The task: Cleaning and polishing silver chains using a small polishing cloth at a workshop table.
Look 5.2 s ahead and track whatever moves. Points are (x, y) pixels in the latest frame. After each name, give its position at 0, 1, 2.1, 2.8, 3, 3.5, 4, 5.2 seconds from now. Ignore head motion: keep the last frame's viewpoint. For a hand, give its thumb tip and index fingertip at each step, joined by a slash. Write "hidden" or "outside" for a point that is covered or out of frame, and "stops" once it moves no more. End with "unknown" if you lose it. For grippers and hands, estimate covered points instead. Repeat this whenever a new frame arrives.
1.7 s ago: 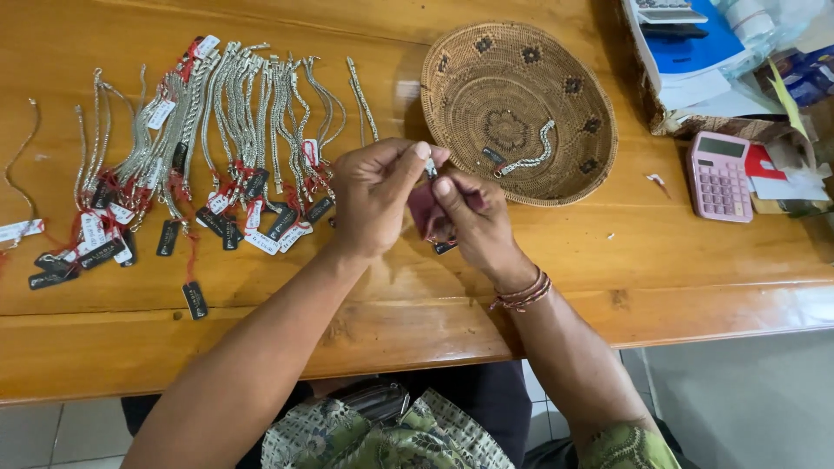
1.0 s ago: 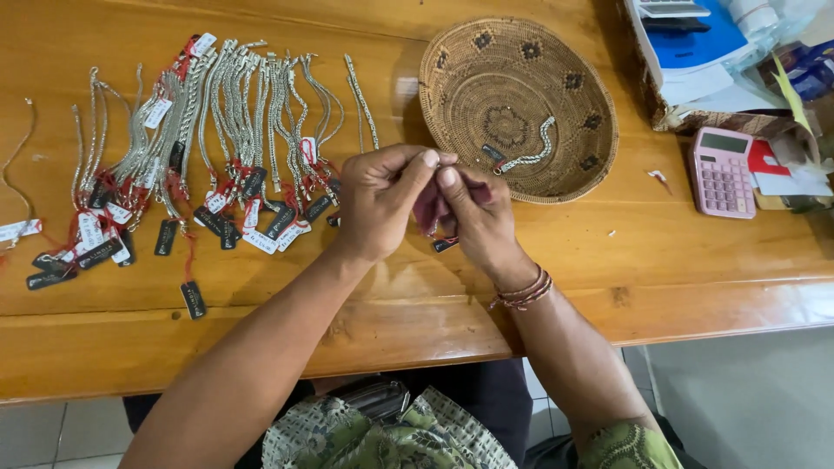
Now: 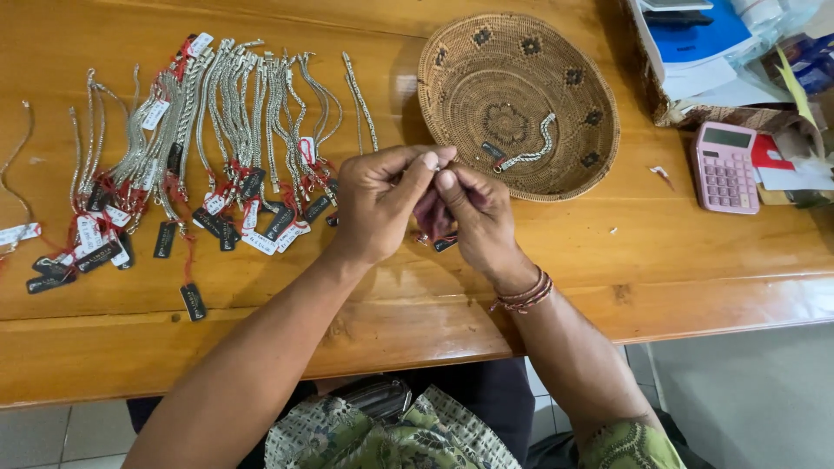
silver chain bracelet with tags: (427, 234) (423, 179) (404, 168) (387, 147) (385, 160) (384, 147) (368, 155) (371, 150)
maroon polishing cloth: (434, 212) (427, 229) (416, 228) (416, 183) (407, 214) (419, 186) (400, 224) (418, 188)
left hand: (427, 159)/(447, 153) (410, 137)/(426, 149) (376, 117)/(393, 121) (366, 108)/(382, 120) (348, 101)/(367, 112) (348, 101)/(368, 112) (312, 78)/(337, 94) (334, 93)/(352, 103)
right hand: (441, 174)/(426, 206) (418, 199)/(410, 205) (411, 200)/(401, 203) (423, 197)/(407, 198) (410, 216)/(390, 204) (431, 192)/(420, 184) (412, 226)/(394, 203) (419, 207)/(409, 211)

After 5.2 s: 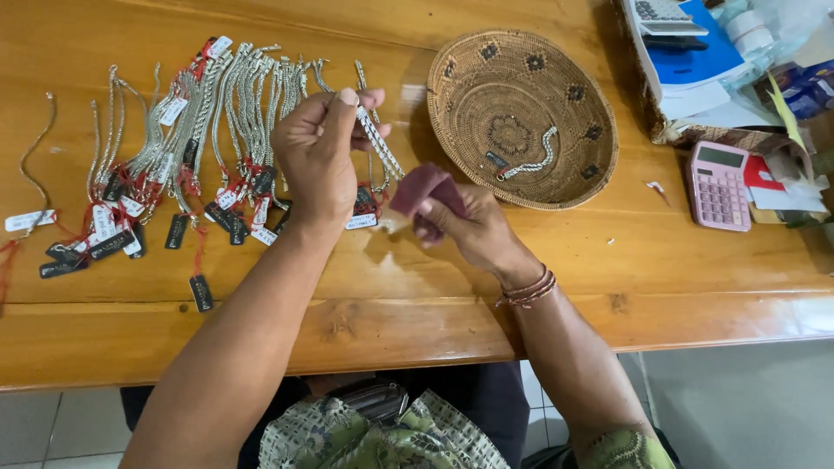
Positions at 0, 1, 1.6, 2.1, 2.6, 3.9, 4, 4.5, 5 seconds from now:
silver chain bracelet with tags: (383, 151) (413, 155) (439, 174) (437, 180) (443, 233) (451, 185) (448, 185) (434, 190) (444, 193)
maroon polishing cloth: (425, 190) (432, 186) (453, 194) (460, 203) (461, 202) (468, 213) (462, 217) (450, 234) (459, 219)
left hand: (352, 96)/(368, 106) (405, 125)/(422, 137) (434, 154)/(451, 159) (440, 150)/(459, 167) (451, 167)/(465, 162) (455, 180)/(466, 183) (451, 169)/(459, 173) (432, 152)/(443, 159) (449, 166)/(457, 175)
right hand: (426, 209)/(415, 212) (434, 194)/(426, 218) (450, 188)/(435, 212) (446, 200)/(432, 213) (446, 199)/(441, 199) (444, 216)/(439, 219) (449, 214)/(440, 227) (436, 219)/(414, 215) (446, 216)/(450, 236)

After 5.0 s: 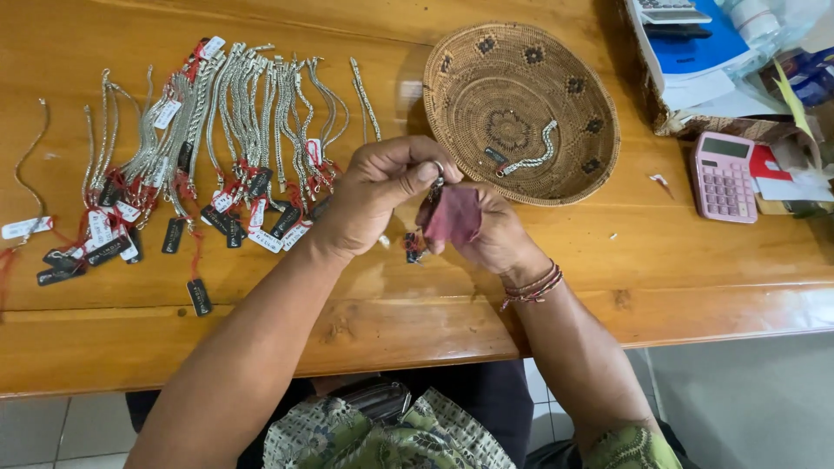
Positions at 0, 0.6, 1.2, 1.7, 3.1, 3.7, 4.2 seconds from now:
silver chain bracelet with tags: (437, 190) (421, 181) (408, 184) (392, 180) (410, 169) hidden hidden
maroon polishing cloth: (453, 216) (443, 220) (439, 214) (430, 234) (441, 190) (446, 201) (449, 260)
left hand: (439, 163)/(448, 172) (416, 139)/(429, 146) (401, 131)/(417, 135) (379, 116)/(395, 120) (400, 140)/(406, 145) (426, 207)/(434, 214) (427, 214)/(437, 219)
right hand: (439, 213)/(444, 234) (428, 213)/(420, 224) (421, 213)/(412, 232) (405, 218)/(399, 232) (452, 181)/(436, 159) (455, 204)/(442, 225) (455, 269)/(435, 214)

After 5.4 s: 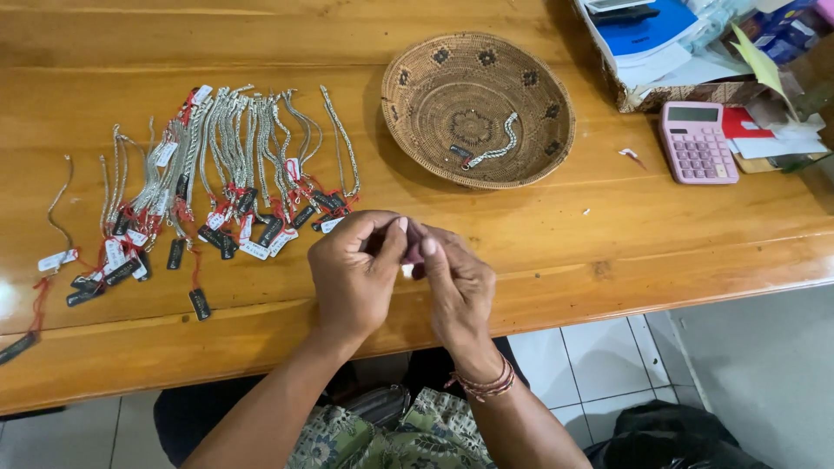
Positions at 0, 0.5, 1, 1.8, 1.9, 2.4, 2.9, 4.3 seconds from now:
silver chain bracelet with tags: hidden hidden (401, 254) (382, 250) (387, 248) (366, 240) hidden hidden
maroon polishing cloth: (414, 244) (408, 261) (401, 279) (390, 282) (395, 275) (383, 282) hidden hidden
left hand: (398, 221)/(408, 228) (406, 227)/(407, 244) (386, 213)/(393, 229) (370, 208)/(377, 224) (379, 209)/(384, 227) (338, 181)/(348, 203) (364, 207)/(366, 235) (365, 215)/(362, 247)
right hand: (425, 242)/(405, 236) (400, 250)/(403, 240) (406, 277)/(402, 292) (390, 279)/(384, 293) (394, 267)/(386, 286) (384, 277)/(380, 297) (371, 242)/(372, 255) (368, 256)/(361, 259)

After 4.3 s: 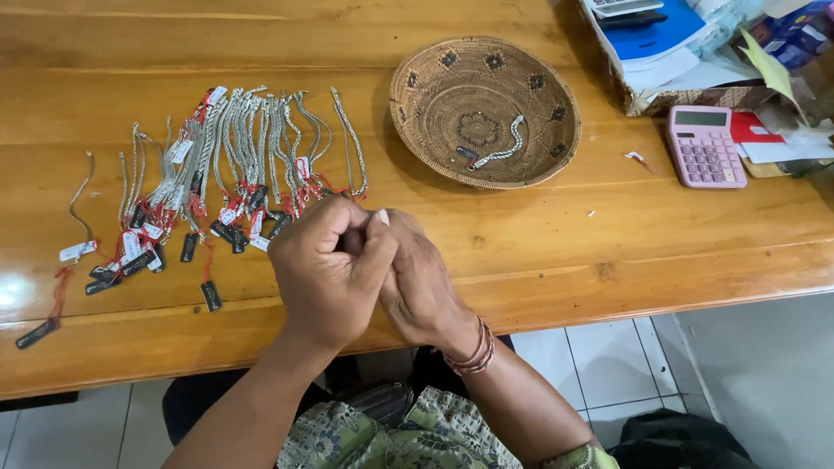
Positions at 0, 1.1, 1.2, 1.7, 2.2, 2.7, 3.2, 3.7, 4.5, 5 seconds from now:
maroon polishing cloth: hidden (387, 283) (387, 273) (384, 294) (414, 264) (398, 273) (393, 299) (390, 287) (388, 292) hidden
left hand: (372, 210)/(369, 240) (357, 199)/(361, 223) (364, 197)/(369, 219) (349, 196)/(362, 213) (376, 223)/(389, 235) (379, 221)/(390, 241) (356, 207)/(372, 223) (355, 208)/(362, 233) (346, 208)/(341, 239) (367, 218)/(361, 246)
right hand: (375, 250)/(368, 253) (393, 278)/(386, 294) (391, 262)/(381, 283) (378, 295)/(380, 316) (407, 257)/(389, 286) (398, 269)/(384, 284) (397, 294)/(392, 307) (392, 287)/(389, 294) (392, 294)/(399, 297) (355, 280)/(354, 259)

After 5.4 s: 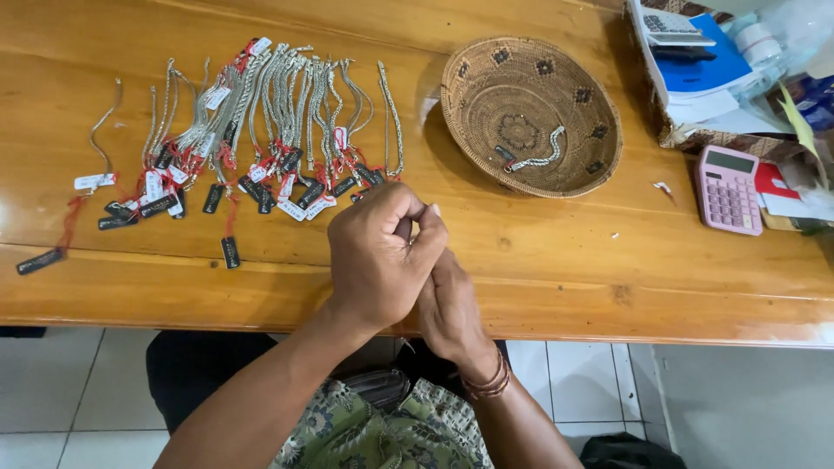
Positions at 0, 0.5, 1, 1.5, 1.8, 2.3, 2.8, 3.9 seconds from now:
maroon polishing cloth: hidden hidden hidden (445, 249) (446, 245) (479, 235) (472, 224) (460, 266)
left hand: (427, 207)/(416, 234) (435, 204)/(420, 230) (416, 195)/(406, 224) (416, 204)/(408, 229) (433, 214)/(429, 234) (448, 226)/(447, 243) (452, 233)/(445, 242) (457, 232)/(455, 247)
right hand: (421, 266)/(407, 265) (414, 269)/(396, 271) (411, 272)/(408, 272) (440, 233)/(450, 225) (456, 227)/(457, 231) (497, 233)/(485, 215) (483, 225)/(493, 225) (472, 254)/(471, 257)

